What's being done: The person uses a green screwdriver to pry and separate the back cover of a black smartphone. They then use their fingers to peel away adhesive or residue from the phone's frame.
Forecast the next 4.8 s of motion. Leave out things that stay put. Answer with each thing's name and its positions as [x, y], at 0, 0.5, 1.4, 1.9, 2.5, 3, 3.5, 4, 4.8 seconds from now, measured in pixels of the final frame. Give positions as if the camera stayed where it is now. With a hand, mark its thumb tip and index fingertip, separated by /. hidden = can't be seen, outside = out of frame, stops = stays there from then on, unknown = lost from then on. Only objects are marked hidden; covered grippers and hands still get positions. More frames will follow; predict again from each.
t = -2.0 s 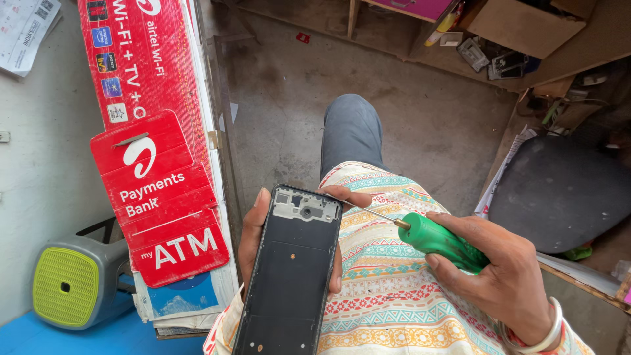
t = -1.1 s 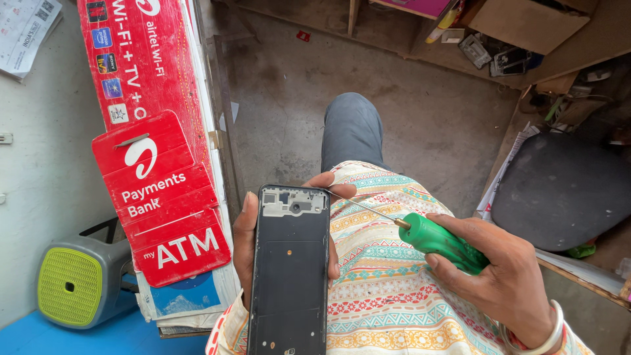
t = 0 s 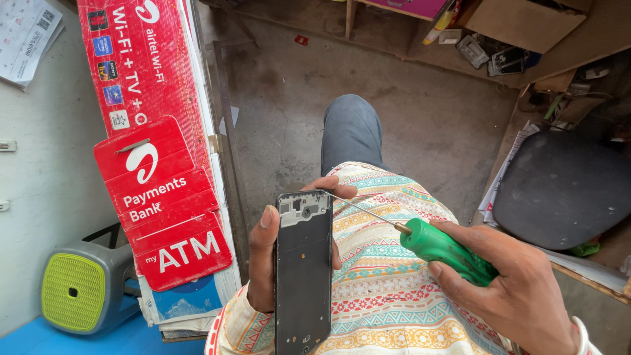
black smartphone: [304, 273] [309, 275] [311, 279] [311, 282] [311, 280] [310, 273] [306, 269] [308, 272] [318, 238]
green screwdriver: [428, 242] [428, 245] [428, 244] [443, 233] [439, 238] [429, 244] [417, 258] [427, 225] [421, 237]
left hand: [262, 205]/[333, 183] [272, 208]/[341, 185] [281, 206]/[357, 201] [296, 203]/[371, 217] [296, 200]/[373, 212] [289, 190]/[368, 203] [282, 185]/[361, 195] [281, 192]/[359, 199] [290, 160]/[363, 167]
right hand: [436, 272]/[436, 224] [436, 275]/[440, 227] [438, 277]/[440, 224] [454, 263]/[454, 208] [452, 266]/[450, 211] [441, 274]/[438, 220] [430, 288]/[426, 235] [437, 254]/[440, 204] [434, 267]/[430, 215]

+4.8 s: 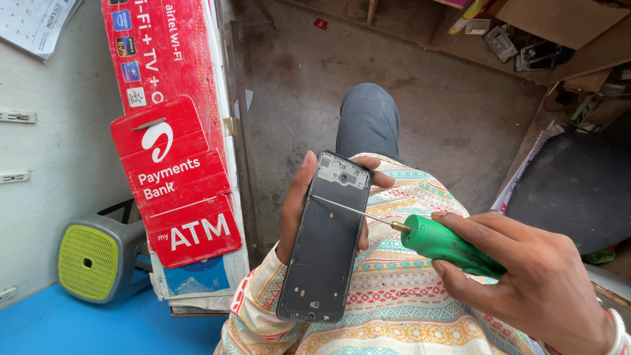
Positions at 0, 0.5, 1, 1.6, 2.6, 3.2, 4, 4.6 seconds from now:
black smartphone: [326, 235] [331, 206] [340, 208] [350, 207] [359, 233] [373, 247] [377, 250] [372, 245]
green screwdriver: [431, 239] [426, 267] [429, 275] [435, 269] [447, 277] [458, 274] [455, 273] [449, 268]
left hand: [301, 155]/[375, 165] [309, 130]/[374, 140] [325, 134]/[387, 146] [336, 132]/[398, 140] [370, 177]/[422, 185] [393, 185]/[438, 217] [395, 184]/[436, 215] [384, 184]/[427, 207]
right hand: [444, 270]/[441, 217] [446, 299]/[433, 241] [453, 304]/[437, 249] [460, 301]/[443, 244] [469, 292]/[452, 248] [489, 287]/[465, 253] [482, 290]/[460, 252] [474, 281]/[457, 242]

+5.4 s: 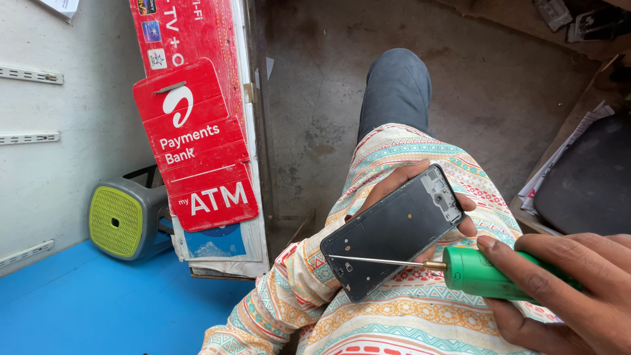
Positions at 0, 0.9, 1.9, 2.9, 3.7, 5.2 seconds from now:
black smartphone: [391, 232] [384, 222] [380, 221] [388, 225] [383, 224] [376, 211]
green screwdriver: [472, 271] [479, 278] [475, 285] [479, 282] [483, 286] [507, 296]
left hand: [419, 171]/[459, 206] [409, 158]/[455, 192] [411, 156]/[461, 191] [422, 163]/[469, 198] [412, 156]/[461, 187] [386, 141]/[433, 165]
right hand: [496, 296]/[482, 242] [504, 314]/[489, 254] [503, 318]/[486, 256] [503, 317]/[493, 256] [511, 315]/[500, 266] [508, 303]/[514, 264]

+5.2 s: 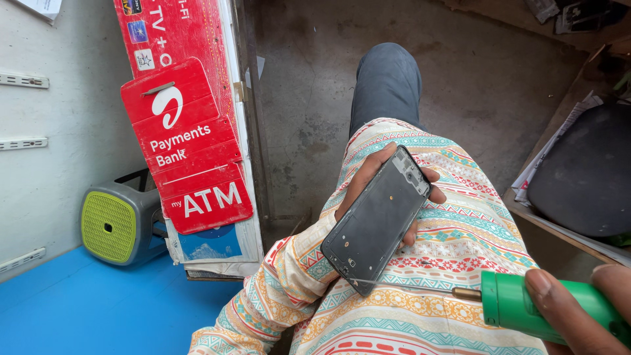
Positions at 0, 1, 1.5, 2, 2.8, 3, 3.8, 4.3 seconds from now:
black smartphone: [377, 220] [375, 222] [343, 183] [342, 187] [344, 186] [346, 187] [354, 192] [349, 192]
green screwdriver: [512, 301] [499, 291] [479, 294] [469, 297] [468, 295] [468, 295] [492, 299] [476, 289]
left hand: [383, 152]/[430, 173] [385, 156]/[432, 175] [315, 108]/[384, 115] [312, 104]/[387, 115] [314, 103]/[389, 117] [315, 104]/[392, 112] [340, 114]/[409, 126] [330, 111]/[394, 130]
right hand: [513, 308]/[515, 267] [513, 305]/[507, 264] [498, 320]/[500, 272] [482, 322]/[486, 269] [483, 319]/[483, 266] [484, 321]/[483, 267] [492, 316]/[506, 269] [488, 311]/[501, 262]

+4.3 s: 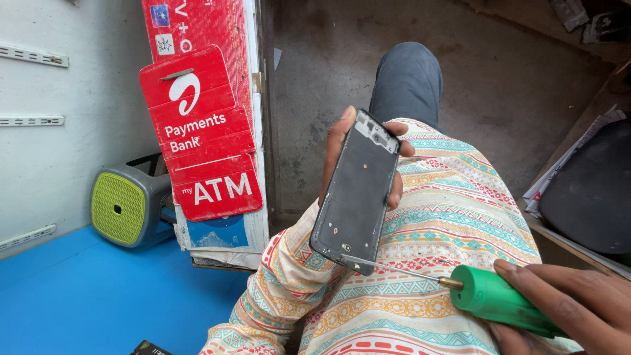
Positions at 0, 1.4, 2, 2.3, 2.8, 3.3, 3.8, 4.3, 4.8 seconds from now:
black smartphone: [357, 191] [350, 183] [328, 168] [343, 221] [376, 229] [372, 230] [333, 157] [308, 136] [315, 131]
green screwdriver: [481, 293] [469, 291] [465, 301] [474, 275] [470, 259] [470, 259] [468, 257] [463, 256] [466, 250]
left hand: [342, 113]/[403, 132] [326, 104]/[393, 115] [292, 81]/[374, 83] [279, 157]/[391, 134] [332, 211]/[405, 141] [327, 207]/[403, 141] [271, 127]/[327, 97] [243, 138]/[327, 96] [244, 146]/[335, 90]
right hand: [492, 317]/[507, 266] [484, 320]/[488, 259] [485, 335]/[481, 272] [485, 312]/[486, 257] [485, 292]/[473, 245] [483, 292]/[471, 245] [478, 289]/[478, 244] [471, 288]/[481, 246] [474, 281]/[484, 242]

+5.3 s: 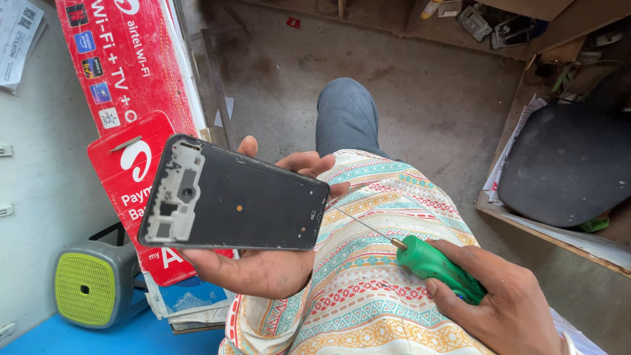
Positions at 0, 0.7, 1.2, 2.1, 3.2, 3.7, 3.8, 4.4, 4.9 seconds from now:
black smartphone: [235, 197] [289, 268] [294, 262] [307, 264] [294, 266] [290, 263] [291, 261] [294, 266] [226, 246]
green screwdriver: [421, 258] [411, 258] [411, 258] [416, 262] [410, 264] [408, 263] [407, 264] [409, 263] [435, 248]
left hand: [176, 253]/[240, 151] [281, 310]/[251, 238] [298, 312]/[258, 245] [258, 272]/[282, 226] [236, 267]/[267, 220] [247, 281]/[256, 243] [258, 283]/[256, 257] [245, 259]/[275, 211] [187, 233]/[249, 185]
right hand: [432, 288]/[434, 245] [426, 288]/[427, 247] [425, 288]/[425, 247] [430, 292]/[428, 249] [426, 296]/[424, 251] [424, 295]/[422, 249] [423, 294]/[422, 248] [422, 293]/[423, 249] [445, 275]/[448, 225]

